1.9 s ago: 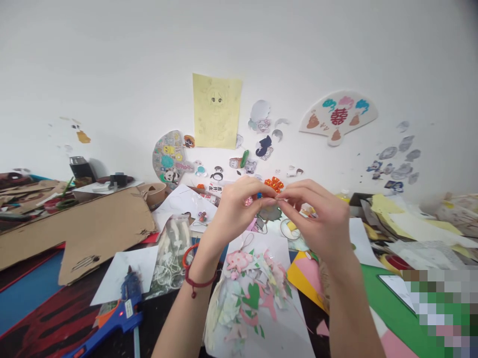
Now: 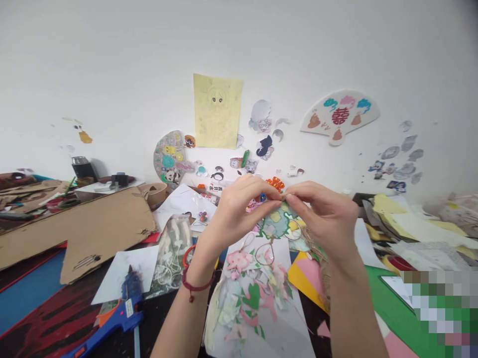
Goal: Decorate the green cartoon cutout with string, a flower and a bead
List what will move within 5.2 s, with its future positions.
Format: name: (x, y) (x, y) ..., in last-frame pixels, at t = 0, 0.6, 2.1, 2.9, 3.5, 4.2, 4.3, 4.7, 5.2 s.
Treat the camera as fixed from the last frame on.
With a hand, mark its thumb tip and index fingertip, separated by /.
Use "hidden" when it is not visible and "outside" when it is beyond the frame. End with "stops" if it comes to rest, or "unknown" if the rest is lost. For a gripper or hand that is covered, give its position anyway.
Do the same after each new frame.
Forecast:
green cartoon cutout with twine loop: (276, 222) (279, 216) (280, 220) (270, 217) (270, 224) (271, 227) (271, 227) (274, 226) (279, 231)
left hand: (283, 203)/(282, 203) (282, 199)/(279, 193) (286, 197)/(285, 200) (278, 199)/(275, 202) (278, 201)/(276, 203) (278, 207)/(277, 210) stops
right hand: (288, 198)/(285, 202) (290, 193)/(287, 197) (292, 197)/(289, 199) (284, 203)/(284, 206) (281, 201)/(281, 204) (282, 203)/(281, 208) (282, 204)/(281, 209) (284, 204)/(282, 209) (287, 206)/(285, 212)

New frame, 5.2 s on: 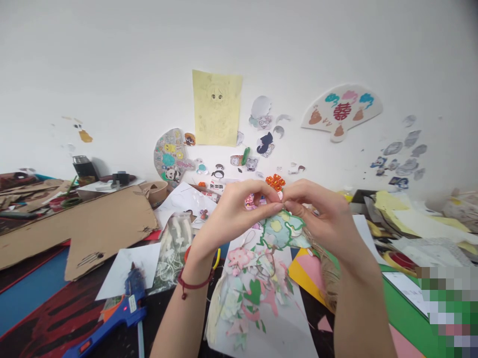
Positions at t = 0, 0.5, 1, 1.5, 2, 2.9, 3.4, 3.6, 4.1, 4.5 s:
green cartoon cutout with twine loop: (279, 228) (278, 227) (284, 218) (288, 229) (287, 228) (283, 225) (286, 222) (287, 221) (282, 216) (277, 214)
left hand: (284, 206)/(279, 206) (278, 206)/(278, 209) (272, 195)/(271, 207) (277, 201)/(276, 204) (278, 202)/(279, 206) (276, 199)/(276, 204) (272, 196)/(274, 198) (273, 197)/(275, 198) (275, 193)/(275, 197) (274, 193)/(273, 197)
right hand: (287, 202)/(285, 209) (286, 202)/(284, 209) (285, 201)/(280, 205) (288, 202)/(281, 205) (293, 203)/(286, 208) (293, 203)/(290, 208) (299, 203)/(294, 206) (297, 202)/(295, 206) (294, 197)/(283, 197) (279, 202)/(278, 196)

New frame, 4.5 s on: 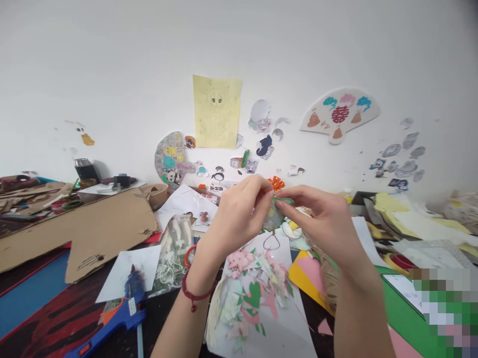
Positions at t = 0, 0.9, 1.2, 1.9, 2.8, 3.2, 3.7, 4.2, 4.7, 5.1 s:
green cartoon cutout with twine loop: (275, 216) (280, 215) (282, 216) (284, 205) (281, 215) (282, 215) (284, 219) (285, 222) stops
right hand: (277, 204)/(276, 199) (278, 200)/(275, 195) (281, 200)/(278, 197) (280, 197)/(276, 199) (281, 200)/(278, 197) (281, 200)/(278, 196) (285, 194)/(282, 194) stops

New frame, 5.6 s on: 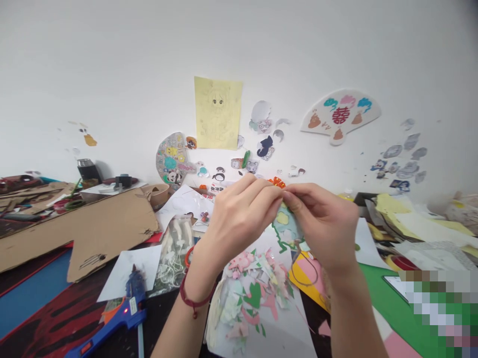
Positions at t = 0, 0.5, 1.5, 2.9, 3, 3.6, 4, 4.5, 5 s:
green cartoon cutout with twine loop: (288, 226) (289, 224) (285, 224) (282, 224) (283, 225) (285, 225) (285, 221) (283, 223) (277, 212)
left hand: (280, 200)/(280, 200) (276, 199)/(276, 201) (280, 199)/(273, 200) (272, 197)/(272, 202) (271, 197)/(271, 202) (278, 202)/(278, 204) (281, 198)/(276, 202) (276, 197)/(274, 201) (270, 195)/(271, 198)
right hand: (285, 197)/(282, 195) (285, 196)/(279, 193) (283, 199)/(280, 201) (286, 199)/(281, 201) (285, 198)/(279, 200) (284, 200)/(281, 201) (287, 197)/(284, 199) (292, 197)/(289, 199) (276, 207)/(277, 187)

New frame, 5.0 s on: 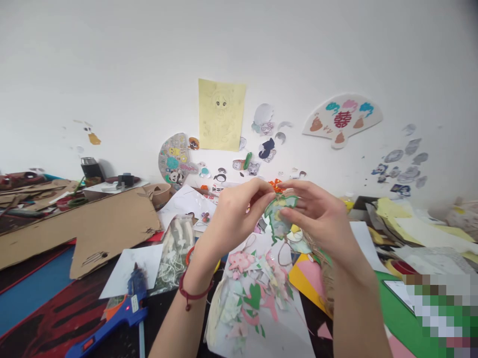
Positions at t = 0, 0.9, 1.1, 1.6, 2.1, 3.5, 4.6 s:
green cartoon cutout with twine loop: (279, 214) (295, 208) (297, 197) (303, 187) (306, 187) (306, 192) (303, 191)
green bead: (290, 201) (278, 202) (274, 205) (285, 210) (288, 210) (293, 210) (287, 209)
left hand: (274, 197)/(274, 199) (284, 209)/(290, 199) (279, 211)/(282, 202) (292, 216)/(281, 204) (293, 200)/(289, 204) (283, 201)/(288, 202) (279, 200)/(284, 201)
right hand: (279, 209)/(280, 189) (298, 202)/(284, 210) (301, 201)/(290, 205) (309, 198)/(298, 204) (309, 196)/(303, 201) (310, 195)/(310, 198) (309, 200)/(319, 194)

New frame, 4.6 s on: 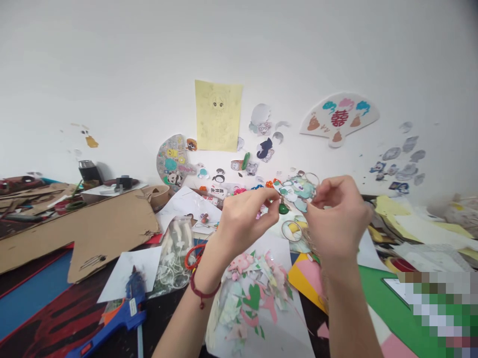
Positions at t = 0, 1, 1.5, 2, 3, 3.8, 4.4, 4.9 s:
green cartoon cutout with twine loop: (299, 191) (279, 183) (277, 187) (284, 183) (302, 178) (305, 179) (312, 178) (312, 179)
green bead: (283, 209) hidden hidden (274, 204) (281, 207) (284, 206) stops
left hand: (275, 201)/(280, 201) (262, 201)/(263, 203) (259, 200)/(265, 206) (265, 198)/(268, 201) (276, 202)/(280, 202) (275, 200)/(278, 204) (279, 198)/(280, 202) (280, 202)/(283, 203)
right hand: (305, 200)/(315, 193) (280, 199)/(274, 199) (266, 200)/(291, 213) (272, 196)/(281, 204) (284, 197)/(287, 205) (284, 198)/(290, 205) (289, 196)/(291, 200) (288, 198)/(288, 198)

